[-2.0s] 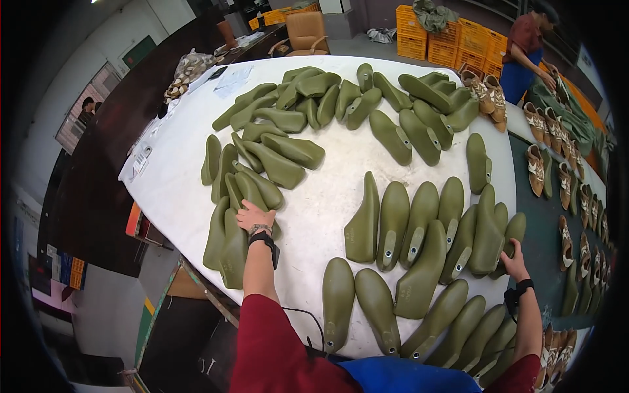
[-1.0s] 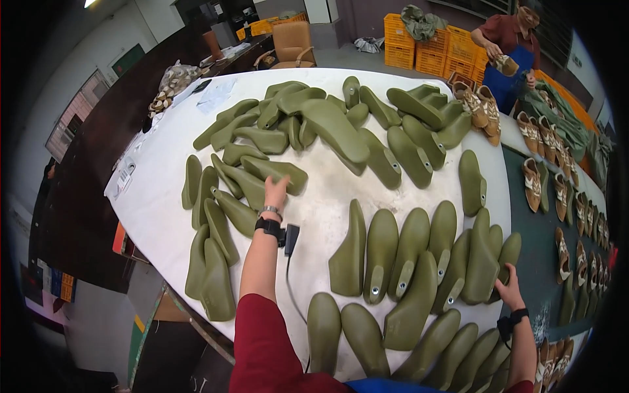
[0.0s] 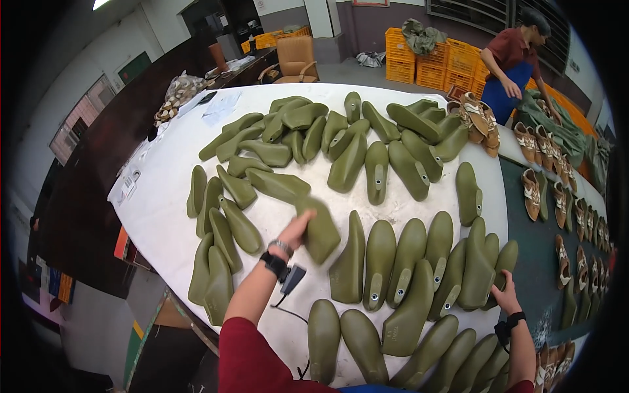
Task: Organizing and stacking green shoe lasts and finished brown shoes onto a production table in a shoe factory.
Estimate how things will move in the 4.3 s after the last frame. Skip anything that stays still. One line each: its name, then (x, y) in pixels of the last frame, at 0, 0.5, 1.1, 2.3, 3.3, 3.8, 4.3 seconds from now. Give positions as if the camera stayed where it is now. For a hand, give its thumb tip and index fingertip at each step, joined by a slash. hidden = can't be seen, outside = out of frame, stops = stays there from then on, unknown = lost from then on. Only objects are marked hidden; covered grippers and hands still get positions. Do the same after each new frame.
green shoe last: (317, 229) (376, 132) (389, 138) stops
green shoe last: (279, 185) (279, 186) (321, 218) (411, 299) stops
green shoe last: (241, 226) (241, 226) (241, 226) (271, 202) (319, 245) stops
green shoe last: (236, 187) (236, 187) (236, 187) (236, 187) (241, 180) (243, 203) (243, 203)
green shoe last: (248, 166) (248, 166) (248, 166) (248, 166) (248, 166) (245, 161) (278, 170)
left hand: (314, 212)/(320, 215) (299, 186)/(274, 194) (313, 230)/(321, 228) (268, 202)/(255, 187) (255, 190)/(240, 186) (261, 167)/(260, 164) (260, 157)/(253, 166)

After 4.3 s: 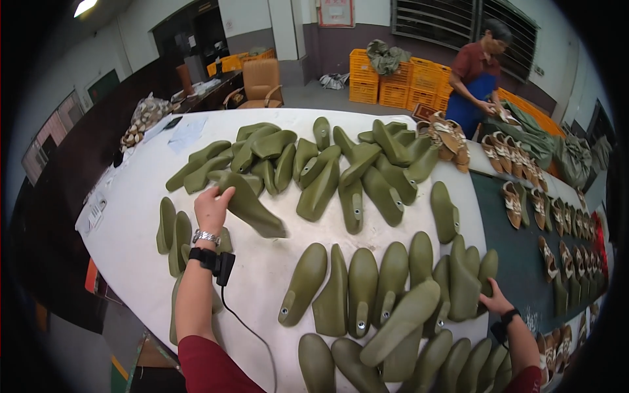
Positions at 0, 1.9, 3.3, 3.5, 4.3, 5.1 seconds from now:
green shoe last: (223, 241) (223, 241) (223, 241) (223, 241) (223, 241) (219, 222)
green shoe last: (251, 204) (426, 348) stops
green shoe last: (200, 276) (200, 276) (200, 276) (200, 276) (243, 294) (359, 322)
green shoe last: hidden (215, 314) (303, 292) stops
green shoe last: (179, 309) (179, 309) (267, 314) (345, 304) (317, 314) (317, 314)
left hand: (231, 191)/(224, 201) (216, 333)/(215, 330) (273, 359)/(249, 323) (275, 315)/(238, 285) (247, 328)/(248, 310) (233, 234)/(213, 230)
right hand: (479, 299)/(489, 278) outside/(449, 388) (427, 390)/(432, 372) (427, 391)/(431, 374) (423, 392)/(429, 372) outside/(434, 374)

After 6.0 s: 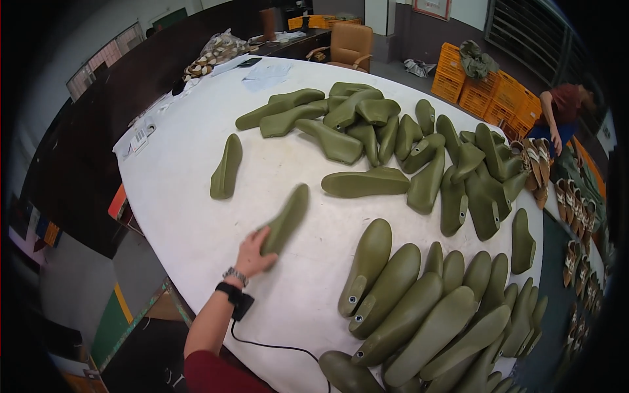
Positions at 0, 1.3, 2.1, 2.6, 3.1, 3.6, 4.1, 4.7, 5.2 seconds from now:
green shoe last: (475, 376) (475, 376) hidden hidden hidden (556, 341) (553, 348) (561, 357) (561, 357)
left hand: (275, 257)/(265, 228) (265, 311)/(271, 287) outside outside outside outside outside outside outside

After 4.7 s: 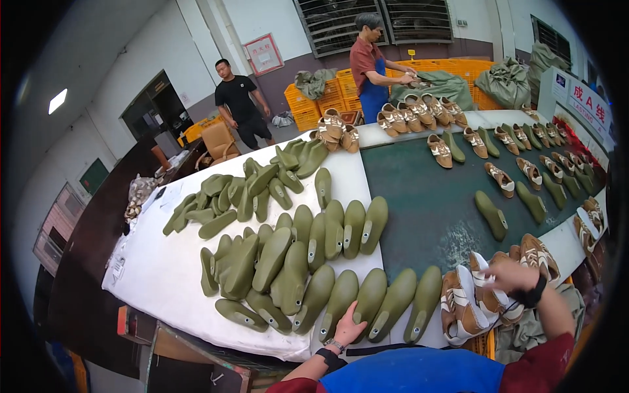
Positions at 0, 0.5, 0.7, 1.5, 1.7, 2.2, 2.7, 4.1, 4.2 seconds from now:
green shoe last: (367, 303) (361, 296) (392, 248) (437, 227) (448, 220) stops
brown sneaker with white stripes: (460, 305) (457, 304) (456, 301) (458, 299) (465, 295) (445, 253) (444, 272) (475, 200) (474, 195)
left hand: (365, 323)/(355, 302) (343, 306)/(339, 291) (362, 269)/(359, 247) (429, 253)/(427, 243) (435, 251)/(433, 233) (432, 274)/(436, 255) (447, 278)/(454, 274) (388, 337)/(378, 319) (385, 337)/(375, 322)
right hand: (486, 288)/(483, 276) (464, 335)/(470, 308) (457, 338)/(462, 311) (464, 338)/(460, 319) (474, 326)/(474, 307) (485, 299)/(479, 281) (463, 307)/(458, 277) (478, 207)/(481, 207) (477, 210)/(477, 210)

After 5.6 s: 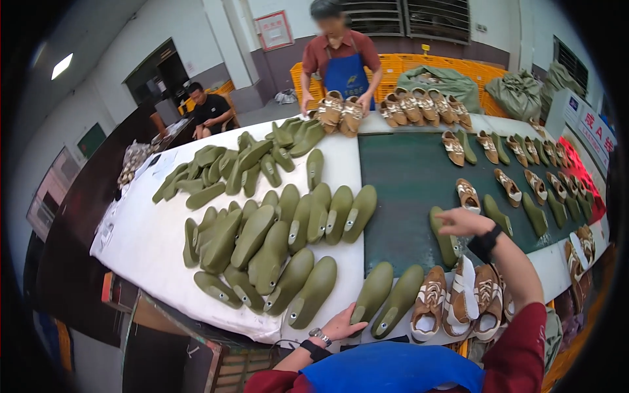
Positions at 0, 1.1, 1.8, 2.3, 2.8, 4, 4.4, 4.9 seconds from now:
bunch of brown sneakers: (339, 113) (339, 113) (330, 172) (352, 168) (414, 299) (414, 310) stops
brown sneaker with white stripes: hidden hidden hidden hidden hidden (468, 316) (484, 292) (439, 219)
brown sneaker with white stripes: hidden hidden hidden hidden hidden (363, 289) (344, 283) (353, 280)
left hand: (364, 323)/(356, 304) (314, 262)/(308, 233) (307, 168)/(321, 178) (320, 202)/(325, 192) (393, 281)/(406, 272) (343, 292)/(344, 269) (330, 299)/(321, 277) (335, 314)/(326, 287)
right hand: (442, 234)/(437, 217) (382, 254)/(384, 232) (349, 171)/(342, 173) (390, 217)/(383, 197) (454, 286)/(448, 269) (476, 322)/(481, 292) (495, 294)/(493, 266) (439, 234)/(438, 221)

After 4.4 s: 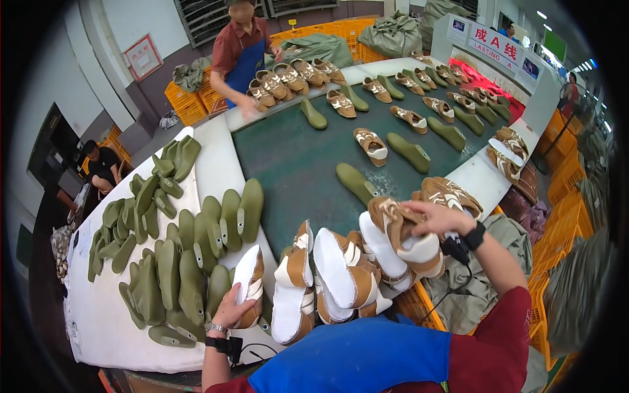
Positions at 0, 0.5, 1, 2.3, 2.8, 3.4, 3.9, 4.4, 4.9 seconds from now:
green shoe last: (250, 209) (250, 209) (250, 209) (250, 209) (250, 209) (273, 207) (308, 197) (326, 199) (326, 199)
brown sneaker with white stripes: (405, 234) (333, 181) (342, 174) stops
brown sneaker with white stripes: (299, 255) (299, 255) (299, 255) (332, 264) (349, 236) (342, 265) (343, 260) (342, 258) (270, 214)
brown sneaker with white stripes: (248, 285) (254, 279) (255, 278) (217, 311) (217, 311) hidden hidden hidden hidden
left hand: (254, 301)/(239, 284) (265, 313)/(245, 292) (262, 309)/(243, 289) (265, 264)/(262, 246) (250, 235)/(246, 228) (276, 217)/(272, 203) (320, 217)/(313, 199) (321, 304)/(341, 266) (261, 233)/(259, 208)
right hand: (413, 234)/(399, 206) (336, 194)/(330, 183) (310, 251)/(293, 237) (421, 270)/(376, 244) (375, 293)/(380, 273) (364, 299)/(374, 291) (364, 295)/(371, 286) (335, 294)/(338, 275) (337, 284)/(333, 278)

